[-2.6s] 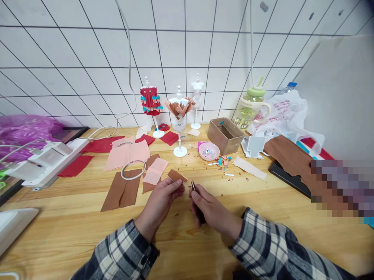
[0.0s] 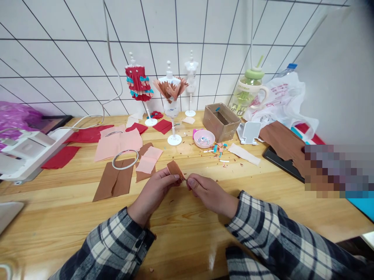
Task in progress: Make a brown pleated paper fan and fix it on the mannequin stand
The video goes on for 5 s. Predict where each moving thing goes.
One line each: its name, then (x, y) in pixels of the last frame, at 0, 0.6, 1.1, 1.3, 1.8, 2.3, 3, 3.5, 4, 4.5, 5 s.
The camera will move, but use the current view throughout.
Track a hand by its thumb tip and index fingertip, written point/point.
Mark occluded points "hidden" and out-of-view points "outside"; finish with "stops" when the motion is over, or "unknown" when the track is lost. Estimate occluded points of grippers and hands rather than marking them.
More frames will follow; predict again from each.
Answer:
black thread snips: (186, 180) (185, 180) (187, 180) (188, 180) (188, 180) (188, 177) (182, 180) (199, 164) (208, 160) (217, 157) (217, 157)
small brown paper piece: (175, 170) (174, 170) (174, 168) (175, 168) (176, 168) (174, 168) (151, 150) (165, 157) (178, 154) (191, 162) (189, 156)
small pink paper piece: hidden hidden (166, 171) (167, 171) (168, 172) (167, 171) hidden hidden (171, 159) (182, 164) (181, 164)
left hand: (181, 177)/(183, 176) (182, 178)/(184, 176) (182, 174)/(181, 175) (183, 175)/(183, 176) (184, 176)/(185, 177) (181, 174)/(181, 174) (160, 153)/(161, 153) (170, 159)/(171, 165) (184, 161)/(175, 163) (180, 160)/(177, 163) (176, 163)/(174, 166)
right hand: (188, 178)/(190, 191) (186, 181)/(193, 192) (186, 181)/(187, 190) (186, 179)/(185, 188) (186, 179)/(186, 187) (188, 176)/(188, 185) (178, 180)/(175, 189) (199, 166)/(202, 168) (188, 162)/(190, 150) (190, 157)/(185, 161) (191, 160)/(190, 162)

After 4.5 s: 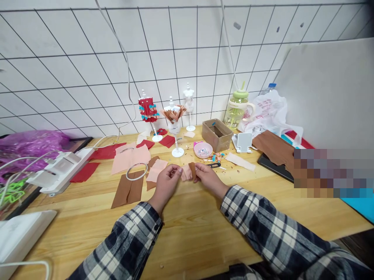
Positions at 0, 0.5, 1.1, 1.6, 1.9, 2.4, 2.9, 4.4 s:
black thread snips: (214, 165) (214, 165) (214, 165) (214, 165) (211, 166) (206, 169) (209, 159) (210, 177)
small brown paper piece: (193, 170) (191, 165) (195, 166) (189, 177) (183, 175) (182, 174) (182, 176) (193, 185)
small pink paper piece: (186, 173) (184, 172) (186, 177) (184, 191) (181, 189) (182, 188) (181, 190) hidden
left hand: (183, 169)/(182, 172) (180, 172)/(179, 174) (179, 175)/(178, 177) (189, 177)/(187, 179) (184, 172)/(184, 173) (183, 174)/(182, 171) (183, 174)/(182, 173) (192, 182)/(191, 183)
right hand: (191, 166)/(188, 170) (192, 168)/(193, 171) (193, 169)/(191, 166) (188, 179)/(188, 173) (201, 169)/(202, 171) (208, 170)/(206, 167) (208, 162)/(205, 162) (202, 165)/(196, 167)

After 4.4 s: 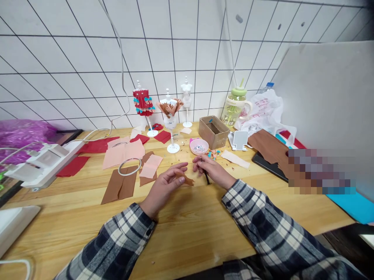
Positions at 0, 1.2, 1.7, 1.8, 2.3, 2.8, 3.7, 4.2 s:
black thread snips: (205, 173) (191, 175) (189, 175) (192, 179) (189, 173) (203, 166) (201, 168) (205, 163)
small brown paper piece: (188, 180) (191, 190) (191, 190) (191, 192) (192, 187) (182, 175) (183, 172) (179, 171)
small pink paper piece: hidden hidden (183, 199) (183, 202) (184, 197) (180, 187) stops
left hand: (186, 177)/(186, 179) (189, 186)/(192, 187) (189, 185)/(191, 185) (190, 188)/(193, 189) (189, 182)/(190, 181) (185, 173)/(182, 174) stops
right hand: (197, 160)/(191, 163) (193, 168)/(196, 168) (194, 167)/(191, 163) (191, 171)/(192, 172) (201, 160)/(199, 151) (204, 153)/(200, 158) (189, 172)/(193, 174) (195, 163)/(195, 169)

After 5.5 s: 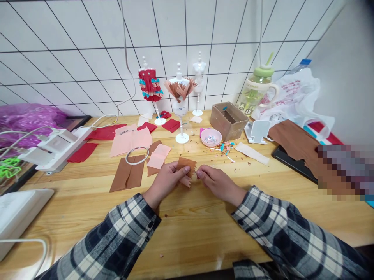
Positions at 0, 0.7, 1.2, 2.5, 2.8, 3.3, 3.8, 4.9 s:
black thread snips: (197, 173) (197, 172) (196, 172) (199, 171) (199, 172) (199, 171) (201, 170) (208, 167)

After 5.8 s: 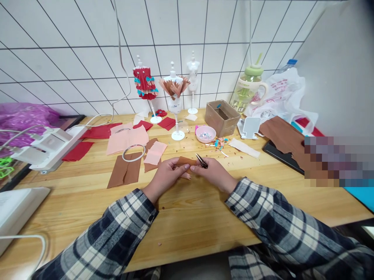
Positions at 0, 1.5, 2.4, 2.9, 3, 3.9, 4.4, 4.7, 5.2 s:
black thread snips: (202, 161) (193, 165) (192, 169) (200, 162) (201, 160) (202, 159) (192, 165) stops
small brown paper piece: (187, 162) (182, 155) (180, 152) (185, 154) (187, 152) (184, 153) (176, 147) stops
small pink paper piece: (186, 175) (182, 166) (181, 166) (186, 166) (186, 164) (187, 165) (179, 158) stops
left hand: (193, 166)/(193, 163) (185, 158)/(184, 162) (183, 157)/(182, 163) (189, 164)/(189, 160) (191, 165)/(190, 159) (190, 164)/(192, 156) (184, 159)/(180, 150) stops
right hand: (190, 168)/(193, 171) (194, 162)/(194, 173) (192, 168)/(195, 179) (188, 167)/(191, 169) (190, 166)/(193, 168) (190, 163)/(193, 166) (194, 161)/(194, 175) (191, 165)/(190, 175) (191, 164)/(193, 176)

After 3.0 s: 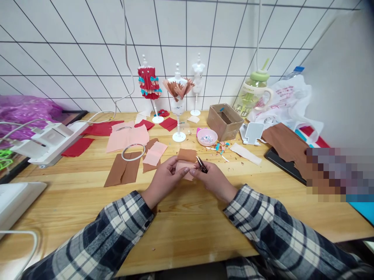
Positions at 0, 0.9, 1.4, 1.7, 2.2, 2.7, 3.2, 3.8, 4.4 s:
black thread snips: (202, 165) (203, 164) (192, 170) (189, 172) (190, 171) (189, 169) (191, 171) stops
small brown paper piece: (187, 156) (185, 156) (176, 150) (177, 150) (179, 152) (178, 151) (181, 154) (182, 154) (183, 156)
small pink paper piece: (186, 168) (187, 169) (179, 162) (180, 162) (181, 164) (179, 161) (181, 165) stops
left hand: (191, 169)/(190, 163) (190, 168)/(193, 160) (184, 163)/(181, 154) (184, 164)/(180, 153) (186, 165)/(183, 155) (183, 163)/(180, 154) (185, 166)/(184, 157) (185, 166)/(184, 158) (185, 167)/(186, 160)
right hand: (189, 171)/(193, 173) (190, 167)/(193, 170) (194, 165)/(193, 180) (190, 170)/(189, 179) (191, 168)/(193, 180) stops

